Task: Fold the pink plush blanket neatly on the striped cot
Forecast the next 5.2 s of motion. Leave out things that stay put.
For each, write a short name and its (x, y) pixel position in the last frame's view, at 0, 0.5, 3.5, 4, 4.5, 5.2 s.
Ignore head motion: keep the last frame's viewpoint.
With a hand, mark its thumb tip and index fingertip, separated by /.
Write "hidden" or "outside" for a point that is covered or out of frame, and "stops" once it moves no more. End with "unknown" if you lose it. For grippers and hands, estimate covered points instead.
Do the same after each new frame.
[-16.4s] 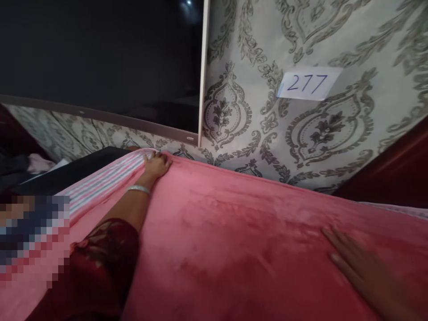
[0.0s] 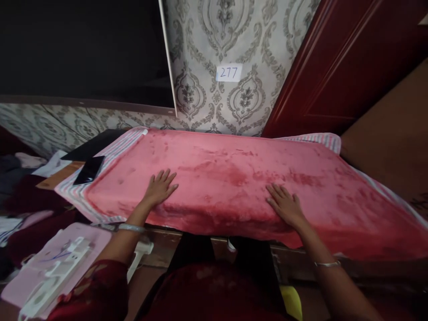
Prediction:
pink plush blanket: (231, 183) (218, 180) (231, 170) (233, 170) (233, 174) (244, 166)
right hand: (268, 197)/(266, 187) (287, 197)/(289, 187) (304, 157)/(304, 152) (325, 155)/(327, 151) (328, 157)/(330, 154) (278, 149)/(275, 143)

